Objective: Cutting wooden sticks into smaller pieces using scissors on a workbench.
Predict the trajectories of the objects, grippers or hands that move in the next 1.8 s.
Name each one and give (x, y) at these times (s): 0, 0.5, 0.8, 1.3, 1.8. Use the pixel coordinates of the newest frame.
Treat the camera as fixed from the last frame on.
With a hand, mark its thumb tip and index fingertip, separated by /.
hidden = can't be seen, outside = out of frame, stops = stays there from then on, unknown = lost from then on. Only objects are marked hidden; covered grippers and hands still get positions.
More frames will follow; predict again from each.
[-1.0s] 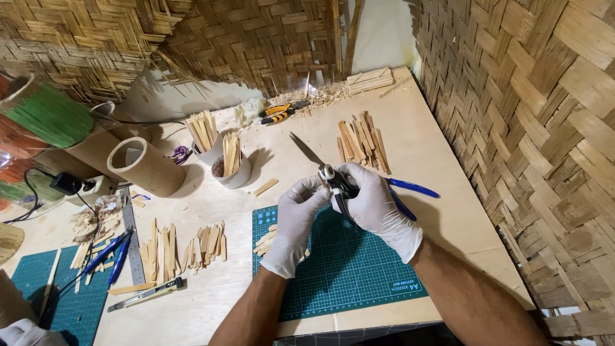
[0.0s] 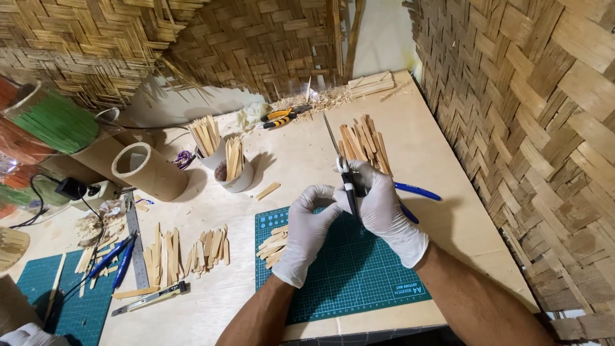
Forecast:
black-handled scissors: (344, 170) (345, 165) (343, 165) (353, 157) (343, 163)
left hand: (350, 202)/(338, 196) (330, 191)/(329, 186) (324, 189)/(319, 181) (336, 199)/(336, 192) (335, 199)/(333, 190)

